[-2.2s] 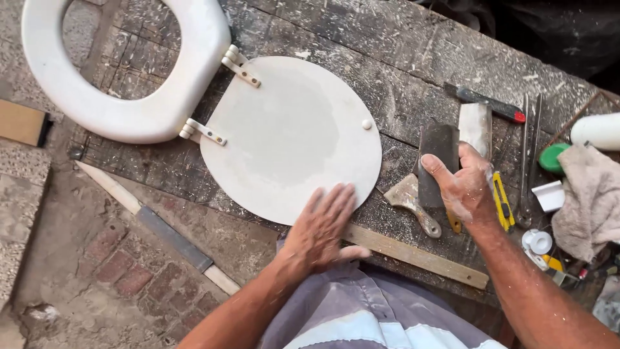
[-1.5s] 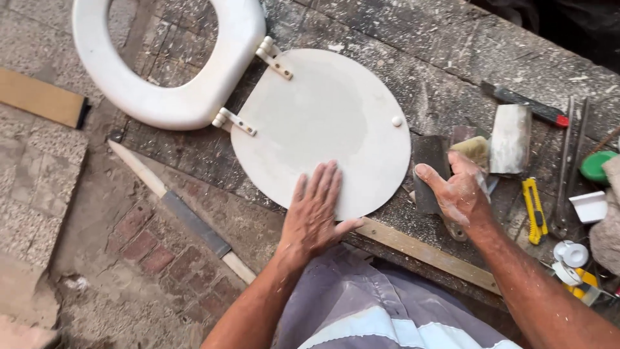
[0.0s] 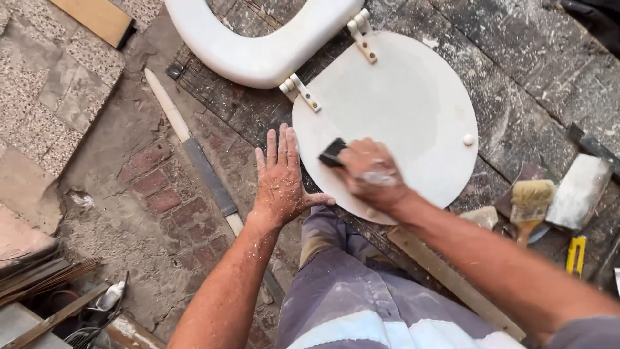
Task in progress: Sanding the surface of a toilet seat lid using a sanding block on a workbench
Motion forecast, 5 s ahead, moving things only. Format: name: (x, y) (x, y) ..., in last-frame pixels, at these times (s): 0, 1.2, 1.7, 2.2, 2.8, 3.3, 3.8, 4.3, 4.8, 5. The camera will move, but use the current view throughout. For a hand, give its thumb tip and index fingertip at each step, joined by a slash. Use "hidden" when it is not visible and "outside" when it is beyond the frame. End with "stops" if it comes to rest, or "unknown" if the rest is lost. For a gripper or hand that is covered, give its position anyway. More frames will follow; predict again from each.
dark rectangular sanding pad: (347, 163) (376, 168) (376, 169) (369, 174) (365, 171) (405, 204) (405, 177) (411, 185) (451, 145) (435, 141)
left hand: (335, 207)/(291, 131) (336, 206)/(293, 131) (335, 207)/(293, 133) (336, 206)/(293, 131) (336, 207)/(294, 132) (338, 177)/(292, 122) (406, 163)/(405, 145) (399, 163)/(398, 171) (440, 91)/(426, 120) (396, 102)/(395, 68)
right hand: (336, 171)/(346, 166) (357, 171)/(372, 168) (355, 175)/(372, 176) (348, 167)/(366, 167) (345, 157)/(362, 160) (389, 192)/(404, 198) (393, 192)/(400, 186) (398, 222)/(401, 188) (440, 178)/(452, 138) (429, 171)/(426, 129)

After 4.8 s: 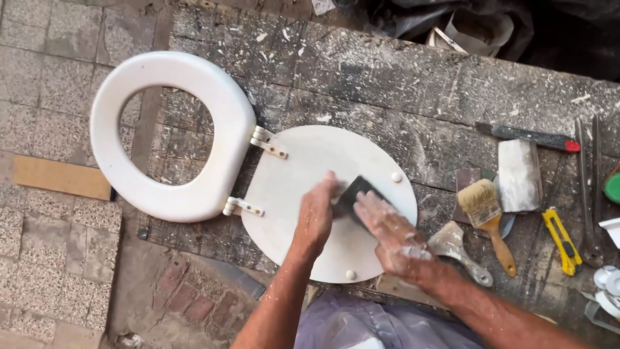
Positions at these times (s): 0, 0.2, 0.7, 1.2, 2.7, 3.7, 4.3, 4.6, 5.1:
dark rectangular sanding pad: (368, 205) (364, 195) (324, 152) (330, 147) (324, 154) (355, 152) (352, 154) (330, 145) (341, 149)
left hand: (334, 171)/(346, 184) (311, 187)/(295, 163) (311, 249)/(287, 168) (312, 251)/(288, 171) stops
right hand: (375, 234)/(363, 201) (374, 220)/(351, 190) (316, 181)/(309, 144) (322, 177)/(315, 139) (340, 181)/(308, 150) (378, 172)/(341, 148) (354, 182)/(330, 159) (333, 170)/(306, 147) (356, 168)/(319, 150)

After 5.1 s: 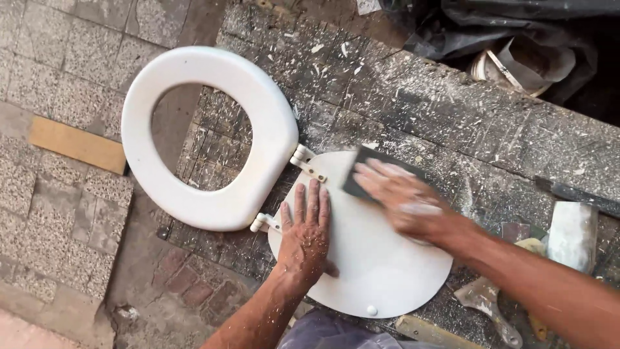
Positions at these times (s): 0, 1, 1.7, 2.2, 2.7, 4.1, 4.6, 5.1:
dark rectangular sanding pad: (382, 179) (392, 190) (370, 188) (407, 225) (404, 221) (413, 266) (414, 267) (399, 237)
left hand: (338, 279)/(324, 192) (338, 278)/(323, 190) (326, 259)/(324, 190) (334, 274)/(320, 189) (333, 273)/(317, 187) (360, 208)/(340, 148) (369, 229)/(358, 168) (326, 272)/(315, 204)
right hand: (394, 202)/(357, 177) (384, 216)/(369, 191) (361, 214)/(355, 179) (384, 232)/(388, 205) (382, 225)/(393, 198) (393, 273)/(403, 247) (393, 274)/(403, 246) (376, 244)/(384, 216)

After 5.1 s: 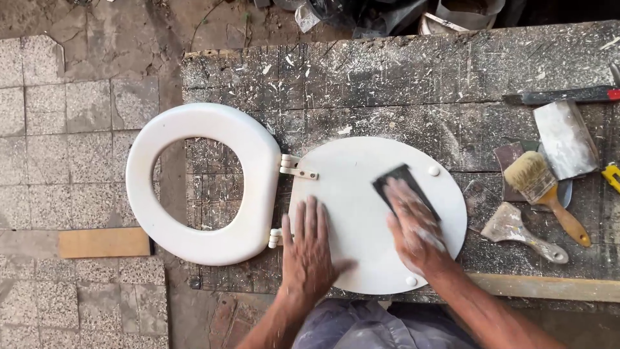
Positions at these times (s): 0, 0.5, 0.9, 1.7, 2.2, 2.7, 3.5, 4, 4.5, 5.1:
dark rectangular sanding pad: (406, 199) (369, 177) (340, 164) (408, 168) (409, 170) (422, 215) (512, 203) (427, 213) (416, 255) (408, 263)
left hand: (356, 261)/(320, 200) (359, 276)/(323, 208) (358, 280)/(323, 209) (355, 279)/(322, 209) (356, 278)/(323, 209) (354, 277)/(322, 209) (476, 309)/(457, 245) (377, 304)/(337, 268) (331, 285)/(328, 277) (331, 279)/(329, 276)
right hand: (389, 214)/(385, 186) (356, 195)/(349, 168) (329, 178)/(323, 157) (388, 171)/(402, 147) (388, 185)/(396, 158) (408, 237)/(400, 208) (519, 226)/(507, 216) (431, 216)/(434, 212) (425, 278)/(394, 259) (416, 288)/(387, 273)

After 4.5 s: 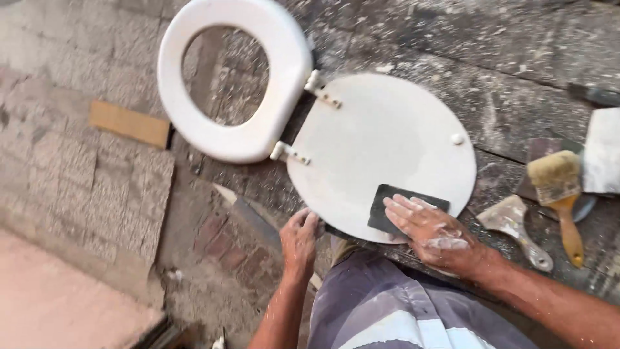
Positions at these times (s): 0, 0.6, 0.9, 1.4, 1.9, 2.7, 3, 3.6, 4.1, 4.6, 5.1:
dark rectangular sanding pad: (407, 213) (396, 218) (312, 186) (362, 209) (350, 182) (330, 169) (336, 162) (401, 209) (356, 201) (319, 182) (340, 203)
left hand: (317, 213)/(317, 208) (319, 212)/(318, 210) (287, 207)/(318, 210) (255, 212)/(316, 205) (259, 206)/(318, 205) (271, 215)/(317, 209) (271, 219)/(318, 210) (273, 221)/(320, 211) (274, 222)/(321, 212) (274, 223)/(324, 211) (270, 225)/(321, 211)
right hand: (406, 237)/(385, 209) (394, 242)/(373, 219) (309, 213)/(296, 187) (356, 232)/(343, 207) (347, 208)/(335, 185) (332, 187)/(331, 188) (336, 177)/(336, 177) (404, 218)/(392, 220) (353, 229)/(329, 208) (321, 204)/(294, 190) (341, 220)/(314, 209)

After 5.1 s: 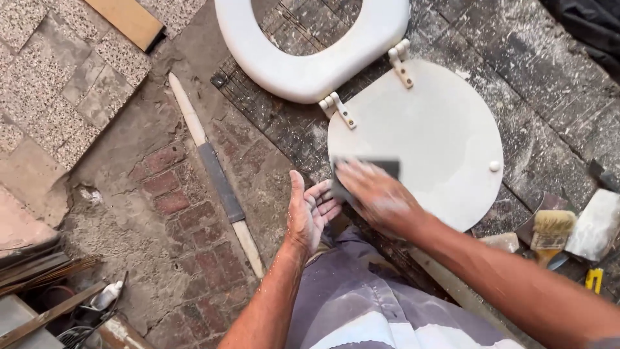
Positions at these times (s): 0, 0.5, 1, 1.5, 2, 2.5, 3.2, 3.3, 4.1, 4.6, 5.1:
dark rectangular sanding pad: (365, 179) (422, 222) (422, 220) (396, 199) (448, 227) (433, 218) (395, 194) (366, 187) (403, 191) (403, 206) (411, 209)
left hand: (289, 172)/(335, 182) (293, 172)/(337, 183) (288, 169)/(332, 179) (332, 184)/(324, 161) (385, 227)/(370, 173) (378, 227)/(354, 180) (359, 226)/(322, 174) (360, 226)/(322, 175) (362, 223)/(322, 174) stops
right hand: (357, 197)/(337, 175) (413, 246)/(396, 224) (427, 241)/(393, 216) (375, 216)/(368, 188) (436, 248)/(422, 222) (417, 239)/(402, 212) (392, 216)/(369, 197) (363, 214)/(342, 191) (393, 223)/(378, 193) (388, 223)/(375, 199) (389, 229)/(381, 202)

